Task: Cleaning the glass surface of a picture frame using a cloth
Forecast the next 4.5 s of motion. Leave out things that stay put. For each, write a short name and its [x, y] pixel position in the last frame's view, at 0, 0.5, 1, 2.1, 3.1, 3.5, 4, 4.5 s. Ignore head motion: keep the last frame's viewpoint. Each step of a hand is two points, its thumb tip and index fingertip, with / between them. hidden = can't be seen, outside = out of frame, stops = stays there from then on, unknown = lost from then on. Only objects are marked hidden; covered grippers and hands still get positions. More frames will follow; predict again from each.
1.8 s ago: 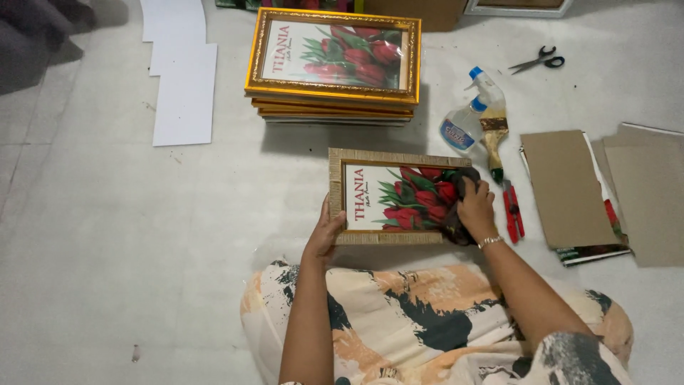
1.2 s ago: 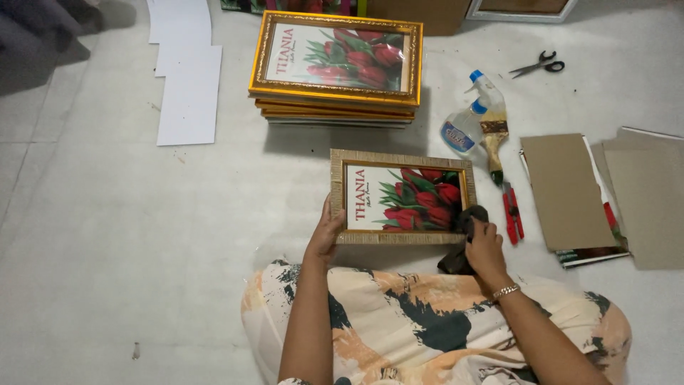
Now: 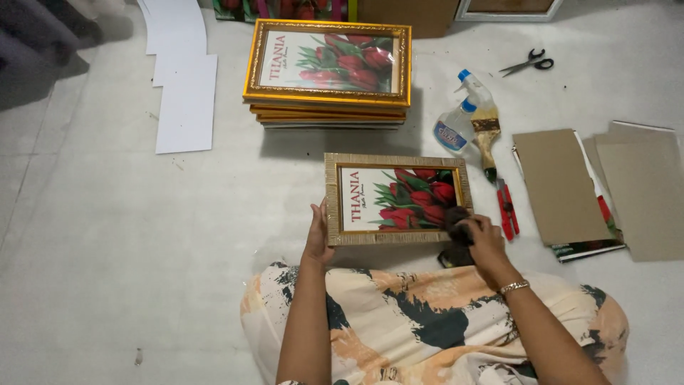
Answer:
black and yellow cloth: [457, 233] [364, 238] [416, 215] [437, 186] [416, 217] [435, 223] [359, 232] [455, 224]
left hand: [309, 200]/[331, 189] [313, 200]/[331, 190] [334, 201]/[330, 191] [338, 208]/[330, 194] [321, 202]/[332, 192] [325, 204]/[331, 193] [315, 204]/[330, 195] [336, 202]/[331, 194]
right hand: [475, 248]/[458, 223] [363, 250]/[353, 225] [424, 220]/[416, 190] [436, 182]/[438, 157] [418, 227]/[407, 192] [433, 219]/[438, 197] [367, 242]/[345, 210] [459, 219]/[461, 197]

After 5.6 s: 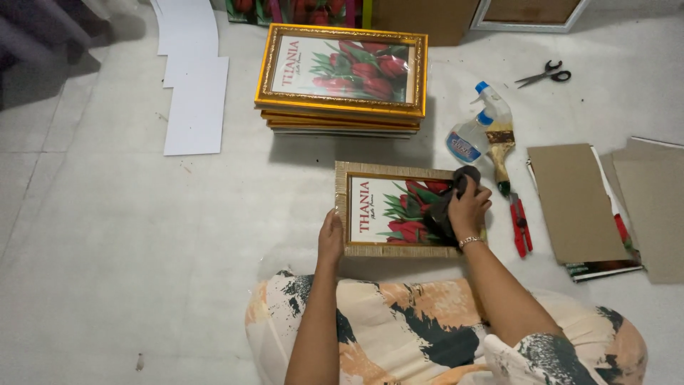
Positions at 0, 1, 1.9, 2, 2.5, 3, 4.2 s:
black and yellow cloth: [451, 203] [357, 228] [458, 206] [452, 205] [361, 228] [452, 231] [448, 234]
left hand: [337, 211]/[340, 206] [323, 218]/[339, 215] [345, 215]/[343, 207] [344, 215]/[344, 206] [338, 212]/[343, 205] [337, 214]/[342, 206] [329, 213]/[339, 208]
right hand: [455, 191]/[466, 178] [357, 229]/[340, 204] [462, 198]/[472, 178] [446, 200]/[456, 180] [360, 236]/[344, 206] [457, 223]/[465, 204] [451, 223]/[462, 209]

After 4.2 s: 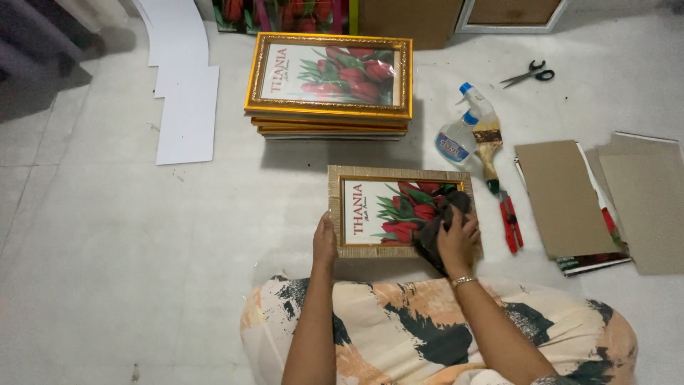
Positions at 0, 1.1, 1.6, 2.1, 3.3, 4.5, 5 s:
black and yellow cloth: [440, 232] [453, 197] [368, 241] [455, 229] [439, 199] [446, 210] [387, 229]
right hand: [443, 222]/[452, 207] [453, 188]/[461, 169] [368, 249]/[354, 220] [459, 223]/[465, 201] [441, 185]/[452, 171] [445, 204]/[456, 188] [394, 238]/[376, 207]

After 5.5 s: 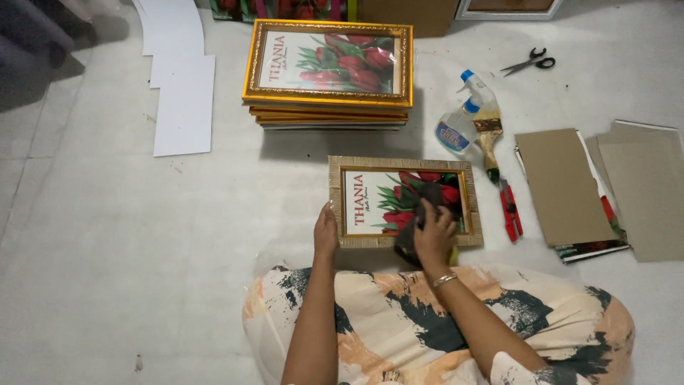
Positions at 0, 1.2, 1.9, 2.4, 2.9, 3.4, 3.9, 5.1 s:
beige picture frame with tulip print: [404, 203] [403, 203] [409, 203] [419, 196] [418, 199] [412, 195] [404, 195] [399, 197]
black and yellow cloth: [422, 225] [429, 202] [421, 220] [421, 220] [390, 215] [411, 217] [338, 198] [450, 207]
left hand: [327, 206]/[334, 202] [334, 210]/[335, 203] [333, 207]/[330, 204] [352, 208]/[337, 195] [405, 217]/[404, 203] [429, 219]/[425, 199] [347, 187]/[336, 177] [462, 214]/[469, 194]
right hand: [417, 220]/[423, 200] [427, 197]/[432, 174] [483, 207]/[482, 204] [490, 197]/[484, 196] [484, 203]/[485, 198] [483, 199]/[484, 192] [473, 200]/[475, 192] [498, 193]/[475, 194]

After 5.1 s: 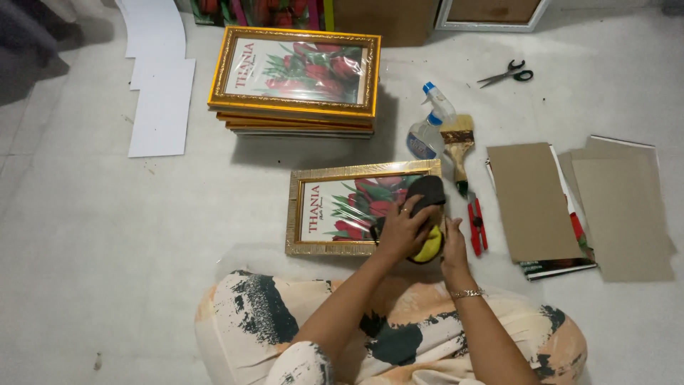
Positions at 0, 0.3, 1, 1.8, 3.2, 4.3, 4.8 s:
beige picture frame with tulip print: [366, 209] [366, 209] [365, 209] [366, 213] [374, 218] [325, 94] [323, 74]
black and yellow cloth: [417, 220] [329, 219] [421, 200] [292, 234] [262, 239] stops
left hand: [429, 228]/[435, 209] [339, 216]/[336, 198] [440, 197]/[440, 180] [303, 234]/[298, 217] [284, 222]/[295, 215] [242, 105]/[228, 90] [243, 81]/[234, 69]
right hand: [460, 209]/[442, 209] [453, 215]/[441, 210] [454, 214]/[440, 209] [435, 218]/[436, 215] [464, 218]/[464, 215] [400, 110]/[414, 111] [390, 82]/[405, 82]

